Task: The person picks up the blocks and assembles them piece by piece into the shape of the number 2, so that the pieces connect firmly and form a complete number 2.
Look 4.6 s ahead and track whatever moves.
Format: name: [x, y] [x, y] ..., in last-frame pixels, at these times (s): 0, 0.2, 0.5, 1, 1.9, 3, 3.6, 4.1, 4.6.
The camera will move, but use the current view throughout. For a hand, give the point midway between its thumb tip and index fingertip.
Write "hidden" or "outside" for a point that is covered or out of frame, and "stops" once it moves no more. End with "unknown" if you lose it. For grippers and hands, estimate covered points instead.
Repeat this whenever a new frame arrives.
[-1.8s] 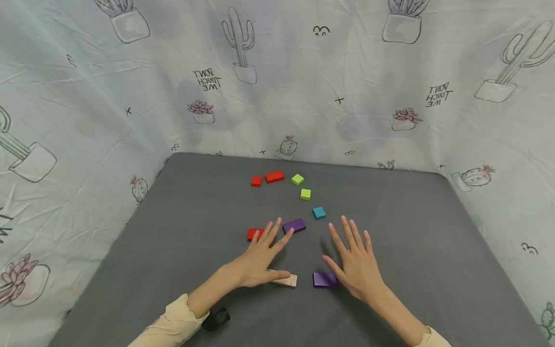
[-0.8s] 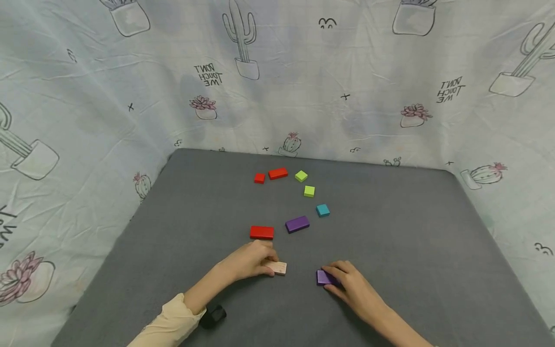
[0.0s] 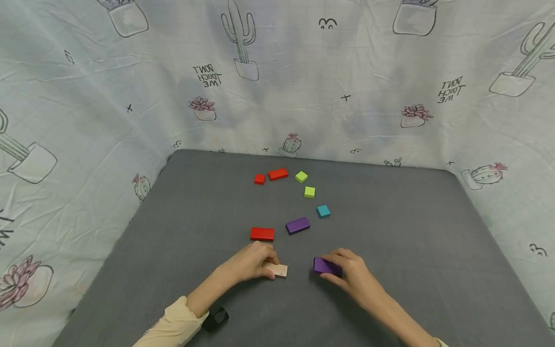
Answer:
long purple block: [326, 266] [319, 263] [315, 258] [305, 267] [298, 272] [296, 278] [295, 278] [296, 278] [306, 277]
right hand: [319, 270] [311, 267] [307, 262] [298, 270] [291, 276] [282, 287] [283, 289] [282, 288] [297, 284]

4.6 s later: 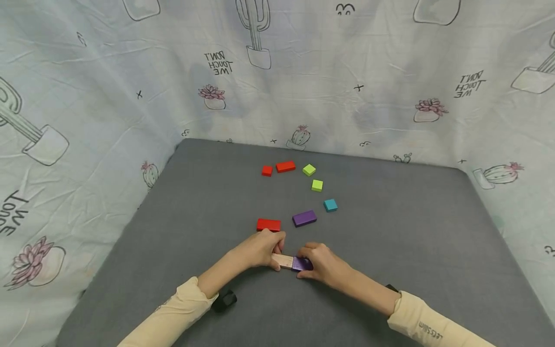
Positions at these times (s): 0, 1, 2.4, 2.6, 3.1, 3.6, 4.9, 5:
long red block: [269, 225] [273, 225] [282, 236] [281, 236] [278, 237] [279, 241] [273, 240] [273, 240]
left hand: [277, 263] [273, 230] [281, 241] [279, 243] [276, 239] [275, 240] [267, 242] [267, 242]

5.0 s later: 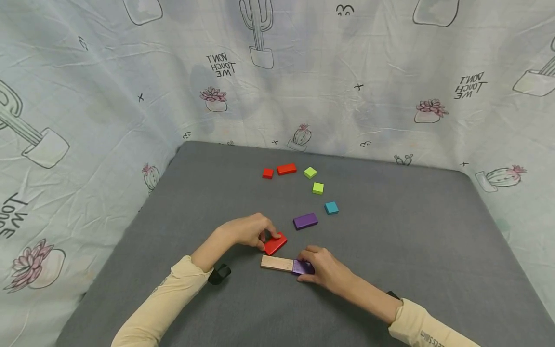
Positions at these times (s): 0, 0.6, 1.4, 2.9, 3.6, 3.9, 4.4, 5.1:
long purple block: [305, 221] [305, 221] [301, 217] [300, 220] [294, 223] [291, 224] stops
right hand: [295, 274] [301, 246] [305, 214] [299, 222] [291, 224] [287, 225] stops

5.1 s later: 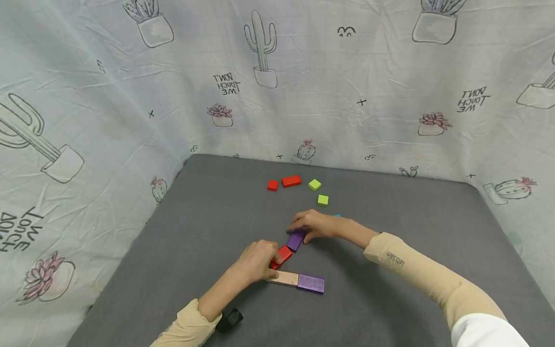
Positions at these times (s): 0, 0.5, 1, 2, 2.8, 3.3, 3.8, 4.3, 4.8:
small teal square block: [337, 216] [337, 220] [333, 218] [305, 195] [307, 214] [307, 215] [307, 218] [302, 220] [300, 223]
right hand: [294, 238] [332, 220] [332, 219] [304, 199] [306, 215] [308, 216] [307, 218] [303, 222] [299, 226]

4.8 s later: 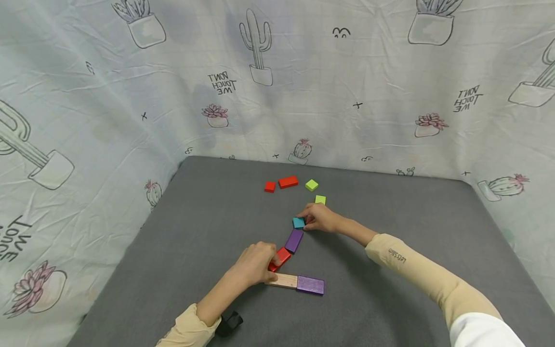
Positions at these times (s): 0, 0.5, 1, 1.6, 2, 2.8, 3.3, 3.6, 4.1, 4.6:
small lime green square block: [320, 200] [319, 200] [318, 201] [312, 175] [304, 177] [295, 200] [295, 210] stops
right hand: [297, 225] [304, 215] [312, 202] [310, 177] [303, 180] [293, 202] [293, 210] [294, 212] [294, 212] [305, 182]

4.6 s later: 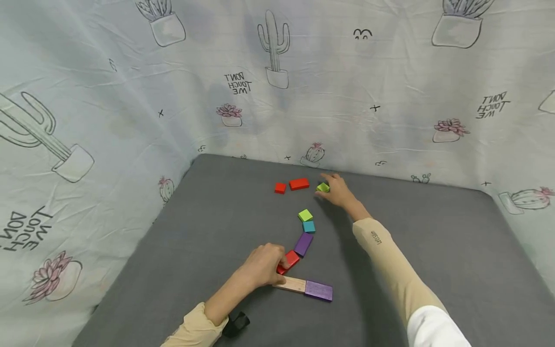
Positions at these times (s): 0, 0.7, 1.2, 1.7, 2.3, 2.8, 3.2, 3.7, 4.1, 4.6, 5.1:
small lime green square block: [323, 188] [322, 174] [309, 176] [297, 189] [296, 200] [296, 205] stops
long red block: [299, 184] [299, 184] [299, 184] [299, 184] [299, 184] [299, 184] [299, 184] [299, 184] [298, 184] [313, 172] [296, 166]
right hand: [317, 185] [319, 174] [306, 177] [294, 191] [292, 200] [291, 207] [289, 210] [292, 200] [298, 184] [311, 174] [296, 168]

